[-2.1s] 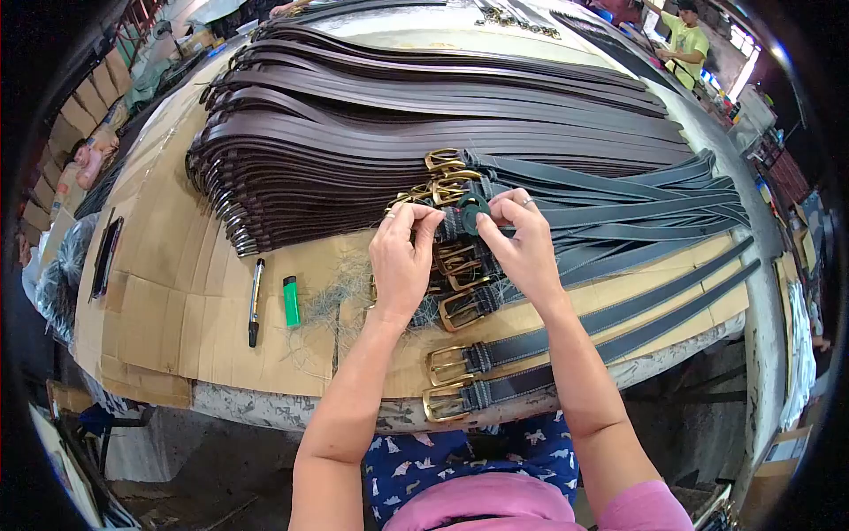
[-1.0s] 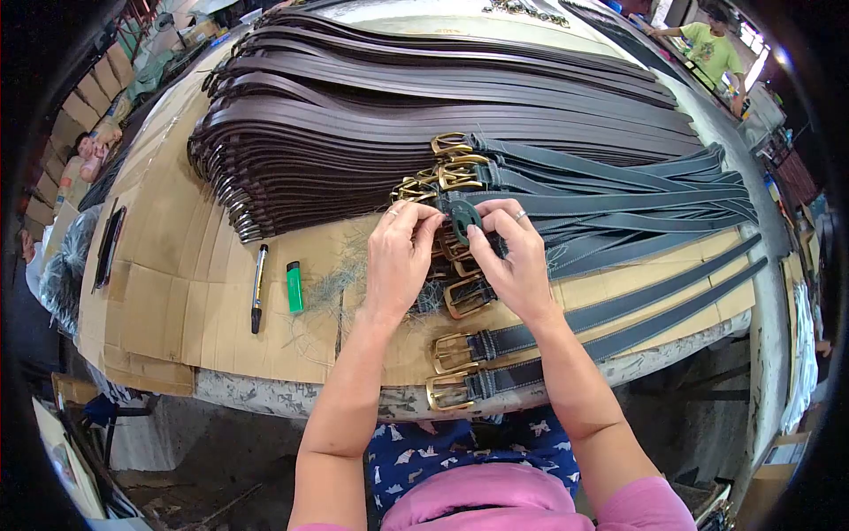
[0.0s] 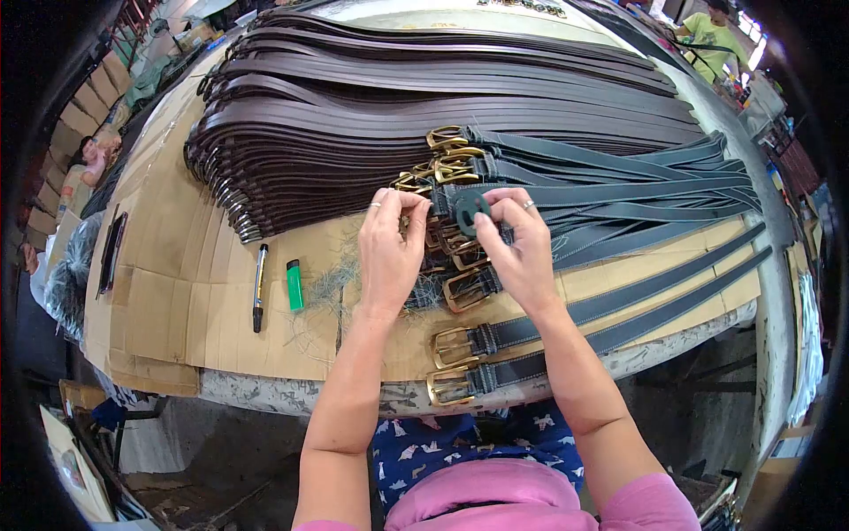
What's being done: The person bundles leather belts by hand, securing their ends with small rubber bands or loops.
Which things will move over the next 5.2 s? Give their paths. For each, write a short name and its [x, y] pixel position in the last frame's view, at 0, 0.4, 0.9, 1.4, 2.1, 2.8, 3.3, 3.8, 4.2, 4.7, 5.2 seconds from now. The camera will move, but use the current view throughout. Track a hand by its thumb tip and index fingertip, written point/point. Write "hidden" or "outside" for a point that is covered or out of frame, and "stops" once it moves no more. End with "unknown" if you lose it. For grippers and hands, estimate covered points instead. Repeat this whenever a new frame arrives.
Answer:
dark green round thread cutter: [471, 208] [495, 198] [488, 212] [485, 210] [484, 209] [467, 189] [450, 186] [450, 188] [499, 155] [474, 166] [453, 178]
dark teal leather belt with brass buckle: [594, 192] [620, 193] [621, 198] [617, 198] [616, 199] [609, 196] [596, 201] [598, 200] [613, 193] [599, 151] [599, 170]
left hand: [421, 206]/[418, 200] [450, 206]/[456, 195] [454, 206]/[454, 200] [450, 207]/[454, 198] [450, 207]/[454, 199] [420, 186]/[414, 188] [424, 184]/[418, 187] [424, 182]/[419, 185] [429, 218]/[427, 185] [389, 172]/[398, 169] [414, 196]/[407, 182]
right hand: [480, 220]/[490, 225] [503, 206]/[508, 212] [496, 217]/[505, 227] [493, 218]/[504, 225] [493, 217]/[502, 224] [476, 194]/[487, 198] [456, 186]/[478, 193] [458, 189]/[474, 196] [509, 164]/[504, 172] [486, 176]/[478, 179] [465, 188]/[468, 198]

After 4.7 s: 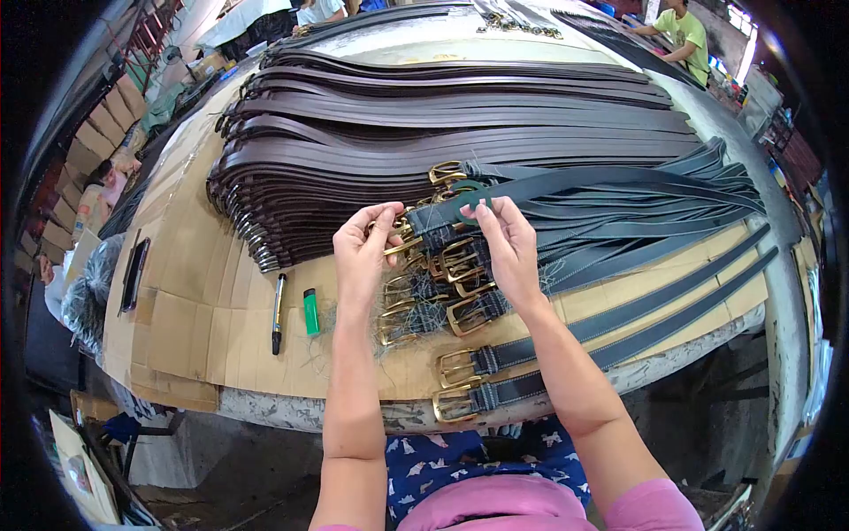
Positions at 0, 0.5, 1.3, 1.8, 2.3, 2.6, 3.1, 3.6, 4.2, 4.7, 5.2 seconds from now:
dark green round thread cutter: [468, 200] [450, 212] [428, 231] [430, 231] [450, 216] [461, 227] [458, 239] [454, 241] [465, 228] [464, 219] [454, 227]
dark teal leather belt with brass buckle: [584, 177] [586, 195] [569, 198] [567, 198] [574, 198] [584, 196] [585, 198] [581, 199] [591, 195] stops
left hand: [392, 209]/[401, 205] [416, 229]/[410, 217] [401, 224]/[397, 227] [401, 222]/[399, 227] [412, 231]/[404, 228] [446, 263]/[432, 261] [430, 260]/[425, 254] [428, 258]/[424, 253] [423, 229]/[416, 218] [430, 240]/[413, 235] [429, 238]/[416, 242]
right hand: [479, 209]/[473, 212] [462, 221]/[465, 230] [439, 239]/[453, 241] [441, 239]/[453, 241] [458, 223]/[468, 229] [476, 231]/[485, 235] [471, 246]/[482, 247] [466, 250]/[482, 248] [477, 232]/[488, 238] [477, 225]/[487, 232] [466, 231]/[478, 233]

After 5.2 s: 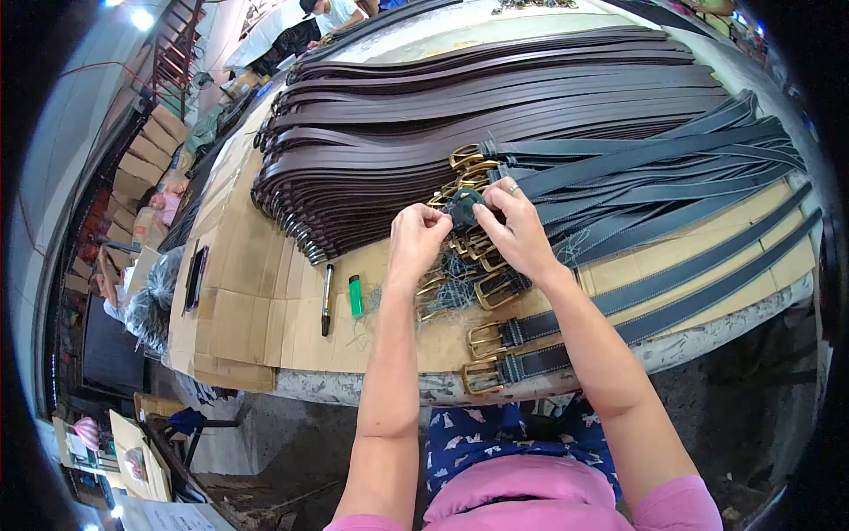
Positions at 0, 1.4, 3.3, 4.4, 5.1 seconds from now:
dark green round thread cutter: [467, 206] [453, 226] hidden [639, 156] [541, 156]
dark teal leather belt with brass buckle: [604, 163] [595, 165] hidden [653, 283] [653, 283]
left hand: [449, 219]/[440, 224] [430, 235]/[427, 231] unknown
right hand: [479, 208]/[491, 209] [465, 235]/[477, 231] unknown

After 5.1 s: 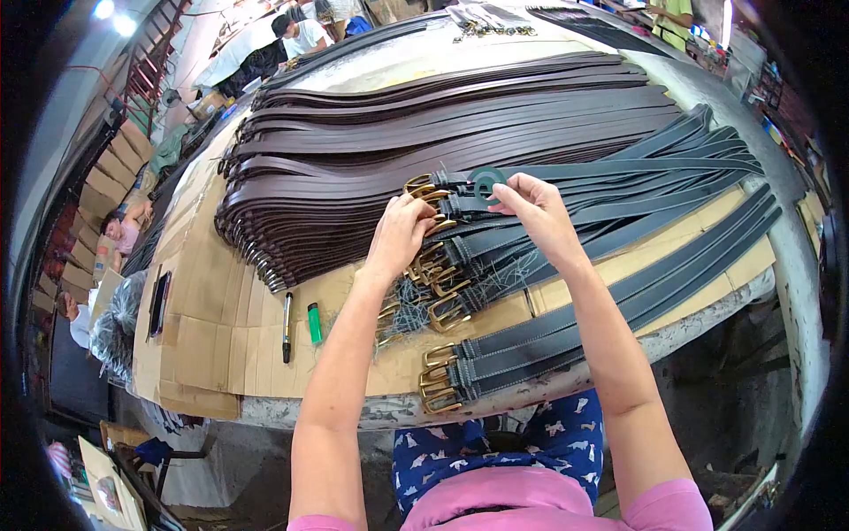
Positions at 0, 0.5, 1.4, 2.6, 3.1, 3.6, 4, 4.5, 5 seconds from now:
dark green round thread cutter: [488, 185] [472, 213] [461, 238] [491, 211] [475, 221] [472, 222] [481, 219] [486, 226] [484, 228]
dark teal leather belt with brass buckle: [590, 192] [588, 208] [577, 205] [593, 203] [590, 202] [589, 203] [593, 203] stops
left hand: [429, 221]/[427, 216] [428, 251]/[427, 243] [435, 236]/[432, 236] [470, 210]/[451, 212] [453, 203]/[441, 211] [454, 204]/[442, 213] [411, 201]/[407, 196] [453, 230]/[454, 224] [456, 233]/[454, 229]
right hand: [497, 185]/[497, 201] [480, 218]/[483, 226] [471, 246]/[481, 247] [499, 215]/[499, 227] [483, 226]/[490, 233] [481, 226]/[490, 233] [488, 224]/[493, 229] [494, 229]/[496, 232] [494, 231]/[498, 235]

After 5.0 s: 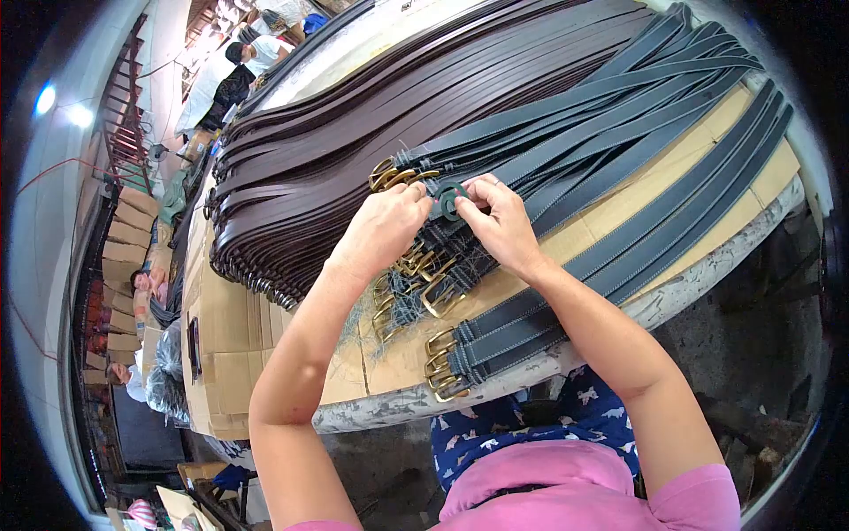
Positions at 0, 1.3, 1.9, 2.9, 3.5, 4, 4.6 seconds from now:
dark green round thread cutter: [450, 202] [446, 211] [447, 209] [407, 210] [409, 207] [430, 174] [424, 188]
dark teal leather belt with brass buckle: [574, 139] [574, 144] [570, 141] [538, 157] [538, 155] [550, 146] [551, 152]
left hand: [420, 216]/[417, 212] [418, 224]/[418, 216] [406, 218]/[402, 213] [390, 216]/[389, 220] [384, 212]/[381, 216] [395, 231]/[394, 212] [396, 221]/[391, 210]
right hand: [461, 202]/[468, 204] [455, 216]/[468, 217] [455, 212]/[468, 213] [413, 207]/[430, 206] [415, 206]/[434, 206] [441, 180]/[447, 185] [434, 194]/[444, 204]

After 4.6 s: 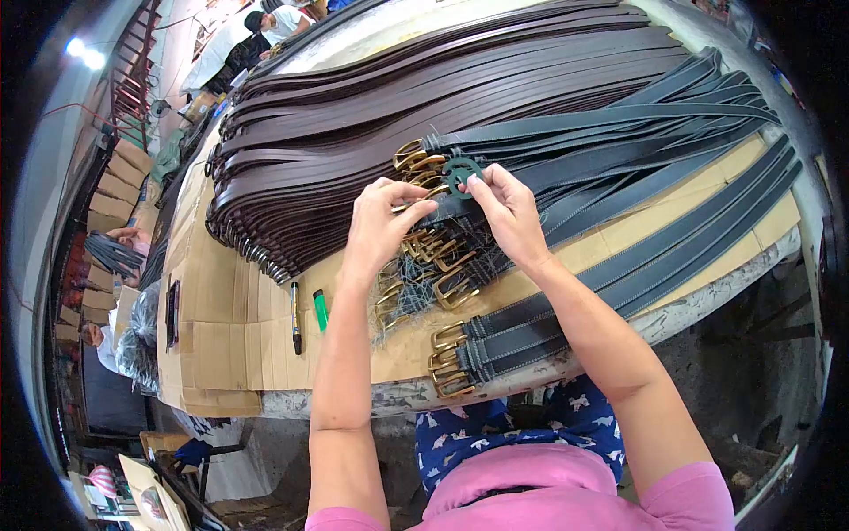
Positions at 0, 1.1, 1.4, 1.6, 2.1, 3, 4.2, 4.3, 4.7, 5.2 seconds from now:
dark green round thread cutter: [460, 175] [439, 202] [473, 172] [473, 176] [458, 195] [443, 216] [465, 210] [463, 208] [483, 169] [662, 102]
dark teal leather belt with brass buckle: [590, 163] [587, 165] [595, 163] [600, 161] [600, 163] [594, 165] [598, 169] [602, 164] [616, 160] [591, 181]
left hand: [424, 204]/[419, 192] [409, 193]/[404, 195] [437, 202]/[428, 193] [440, 196]/[429, 196] [432, 198]/[422, 200] [419, 212]/[415, 216] [434, 212]/[429, 208] [432, 210]/[427, 207] [449, 233]/[435, 203] [418, 297]/[396, 247]
right hand: [470, 183]/[476, 195] [453, 200]/[464, 204] [485, 167]/[483, 188] [480, 178]/[486, 193] [466, 199]/[475, 202] [454, 221]/[470, 220] [473, 210]/[490, 213] [472, 211]/[486, 211] [492, 169]/[491, 184] [671, 113]/[661, 110]

